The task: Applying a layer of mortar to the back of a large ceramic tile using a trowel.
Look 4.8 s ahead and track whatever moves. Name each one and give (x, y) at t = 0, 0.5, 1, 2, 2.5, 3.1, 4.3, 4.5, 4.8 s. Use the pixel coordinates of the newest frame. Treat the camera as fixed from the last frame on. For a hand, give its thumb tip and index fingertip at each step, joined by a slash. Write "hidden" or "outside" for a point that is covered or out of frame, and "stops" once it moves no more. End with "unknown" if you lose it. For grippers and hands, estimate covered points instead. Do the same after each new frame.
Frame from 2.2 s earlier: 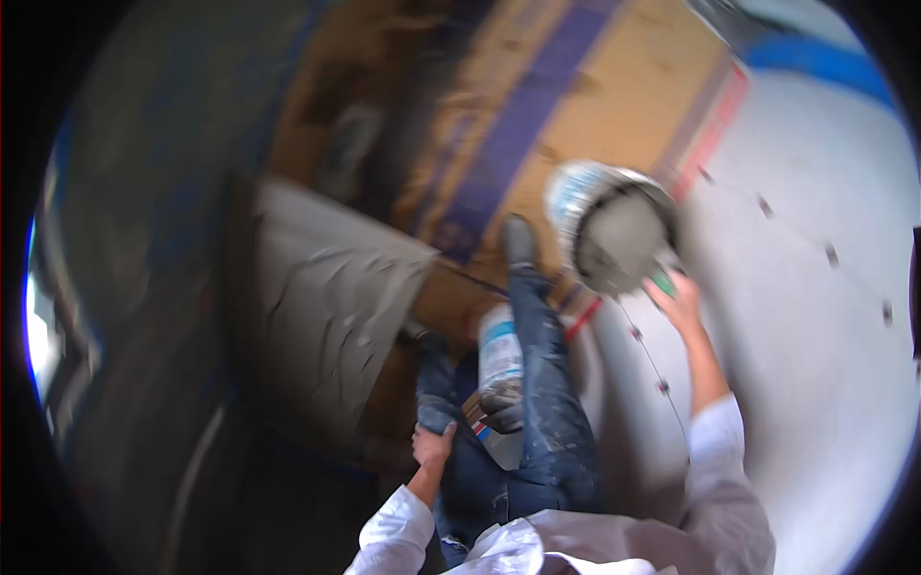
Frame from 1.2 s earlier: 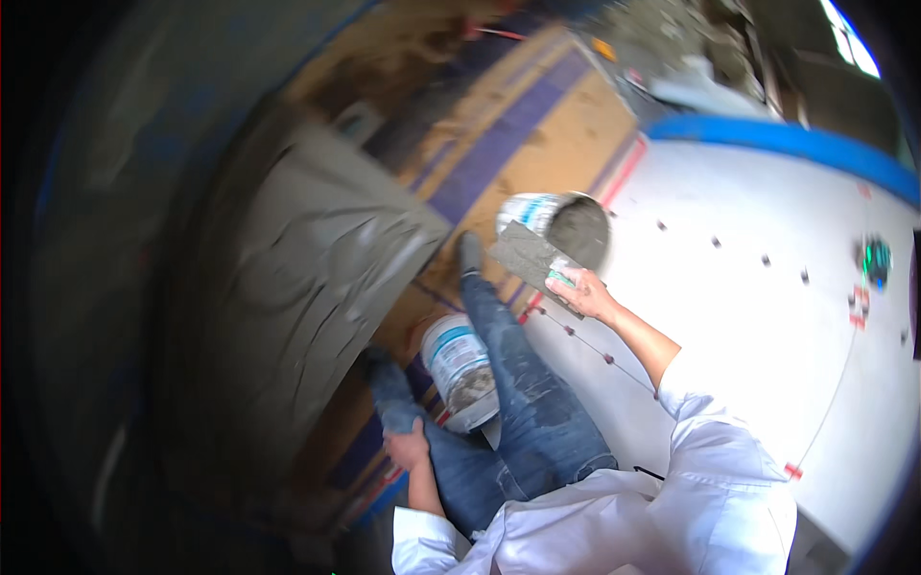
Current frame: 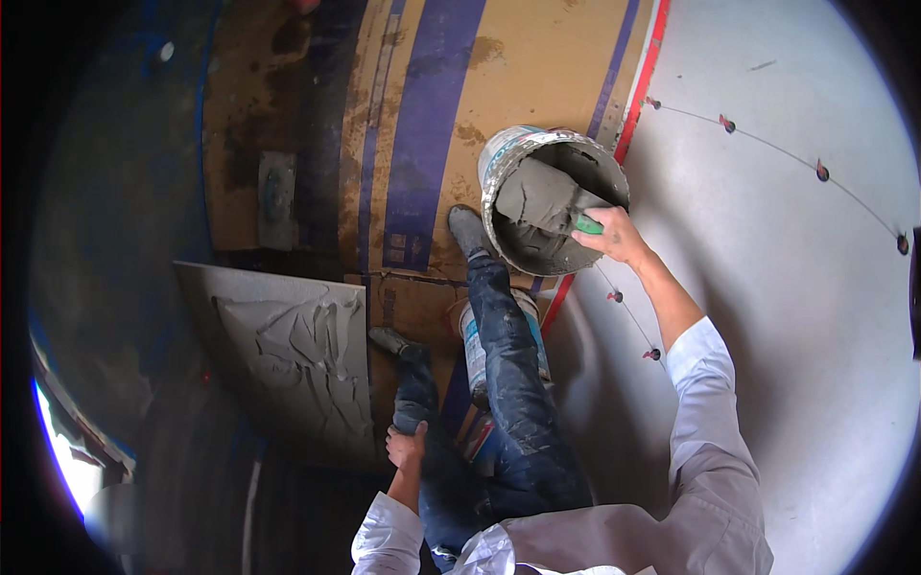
green-handled flat trowel: (578, 216) (544, 291) (302, 425) (589, 219) (566, 237) (561, 306) (334, 421) (536, 330) (625, 225)
left hand: (425, 424)/(393, 428) (431, 427)/(408, 432) (428, 443)/(420, 448) (422, 433)/(393, 438) (404, 432)/(374, 434) (422, 433)/(401, 438) (410, 453)/(400, 455) (420, 448)/(405, 451) (421, 444)/(398, 448)
right hand: (575, 235)/(594, 229) (543, 317)/(562, 308) (308, 431)/(315, 418) (574, 234)/(587, 230) (563, 260)/(582, 251) (564, 333)/(577, 317) (356, 453)/(362, 430) (533, 362)/(558, 347) (598, 244)/(619, 247)

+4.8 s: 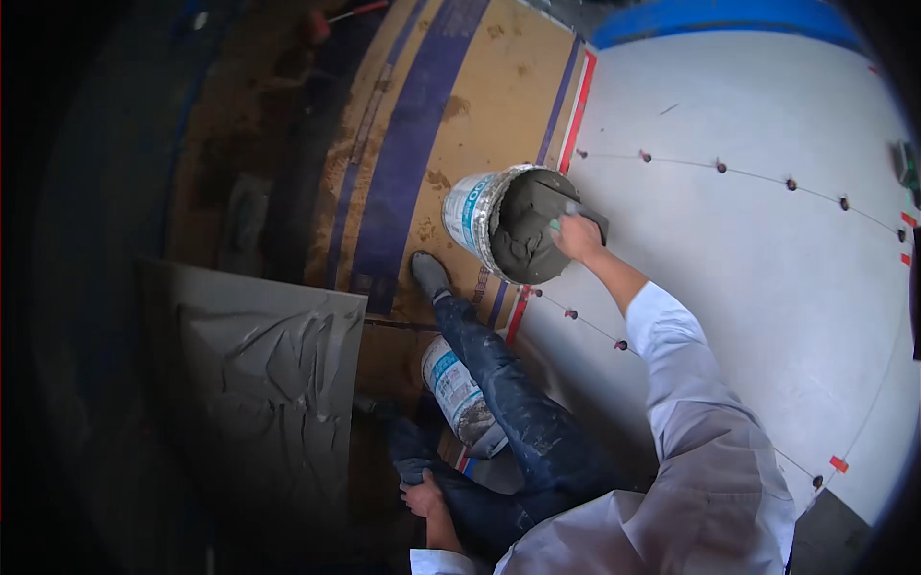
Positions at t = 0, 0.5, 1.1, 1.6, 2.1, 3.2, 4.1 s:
green-handled flat trowel: (567, 213) (524, 221) (554, 234) (318, 341) (559, 258) (562, 255) hidden
left hand: (428, 470)/(403, 484) (422, 469)/(392, 483) (425, 469)/(399, 485) (435, 468)/(415, 483) (419, 480)/(398, 491) (409, 472)/(384, 485) (412, 524)/(414, 517)
right hand: (551, 230)/(565, 232) (514, 232)/(526, 235) (558, 249)/(572, 252) (334, 368)/(340, 347) (541, 286)/(552, 279) (575, 258)/(573, 256) (335, 475)/(345, 461)

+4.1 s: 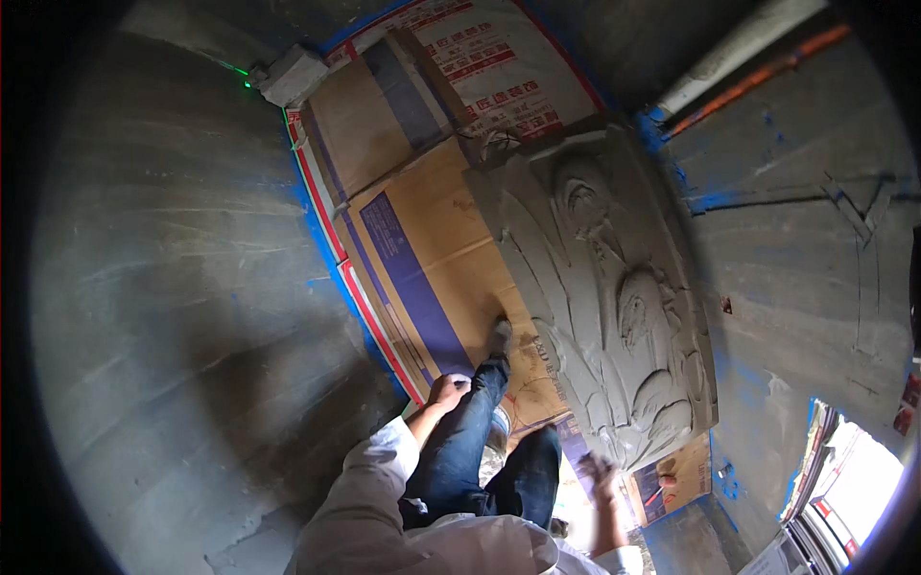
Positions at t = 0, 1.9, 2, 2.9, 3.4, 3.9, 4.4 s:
narrow wooden-handled trowel: hidden (574, 61) (574, 61) (575, 69) (549, 37) (546, 62) (481, 42)
left hand: (460, 384)/(456, 383) (429, 78)/(431, 65) (447, 82)/(447, 65) (445, 78)/(453, 54) (457, 76)/(462, 50) (451, 72)/(460, 45) (406, 84)/(396, 86)
right hand: (593, 456)/(583, 453) (592, 207)/(596, 214) (613, 217)/(618, 223) (609, 209)/(621, 211) (558, 181)/(578, 171) (547, 184)/(546, 189) (457, 93)/(464, 102)

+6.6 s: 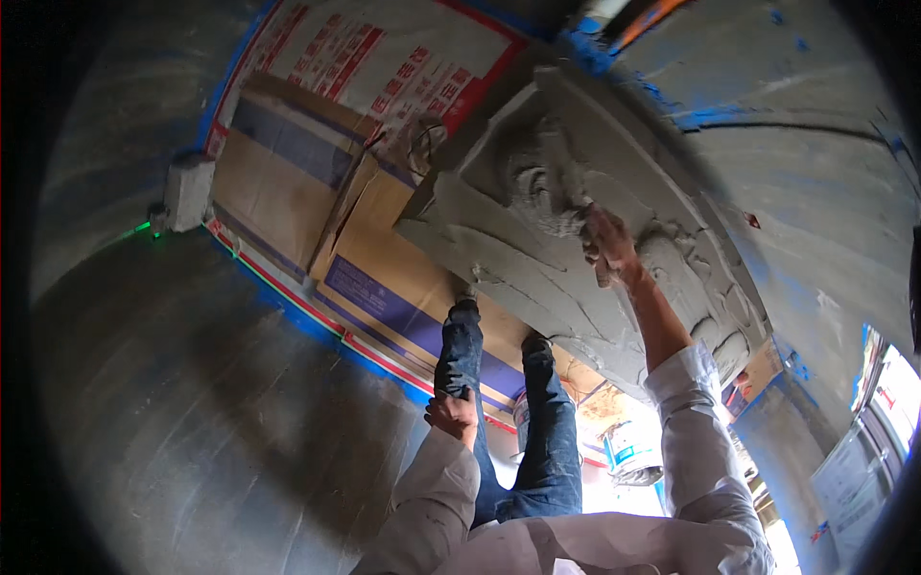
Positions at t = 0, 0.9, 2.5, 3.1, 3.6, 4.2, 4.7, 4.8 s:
narrow wooden-handled trowel: (571, 187) (555, 141) (565, 307) (635, 293) (676, 222) (684, 286) (695, 301) (657, 346)
left hand: (481, 394)/(452, 388) (462, 380)/(429, 382) (475, 384)/(443, 386) (473, 391)/(443, 395) (515, 408)/(489, 403) (514, 411)/(492, 404) (524, 415)/(501, 408) (530, 414)/(508, 407)
right hand: (588, 213)/(582, 231) (574, 174)/(582, 165) (618, 317)/(615, 311) (657, 310)/(648, 329) (673, 255)/(673, 247) (692, 311)/(682, 320) (699, 324)/(692, 327) (675, 363)/(671, 360)

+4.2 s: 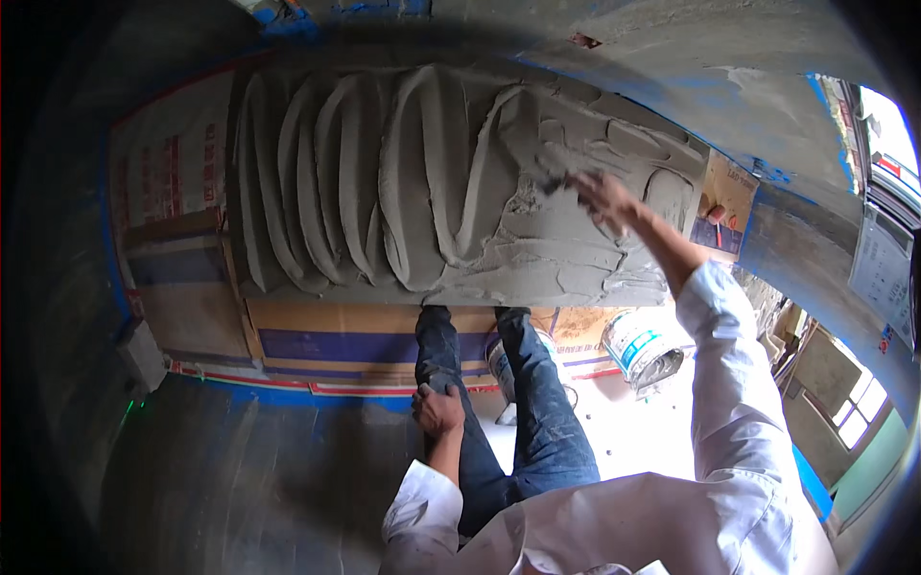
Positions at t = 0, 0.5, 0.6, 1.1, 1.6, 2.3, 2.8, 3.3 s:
narrow wooden-handled trowel: (537, 167) (562, 174) (549, 247) (631, 217) (615, 169) (626, 237) (648, 222) (689, 208)
left hand: (445, 391)/(423, 394) (462, 389)/(436, 394) (468, 384)/(441, 389) (465, 385)/(434, 385) (470, 388)/(438, 389) (462, 389)/(432, 390) (461, 390)/(430, 388) (453, 390)/(425, 389)
right hand: (561, 187)/(563, 202) (581, 195)/(582, 203) (581, 254)/(581, 251) (645, 241)/(641, 256) (621, 201)/(622, 187) (656, 250)/(654, 259) (673, 238)/(670, 246) (688, 222)/(685, 231)

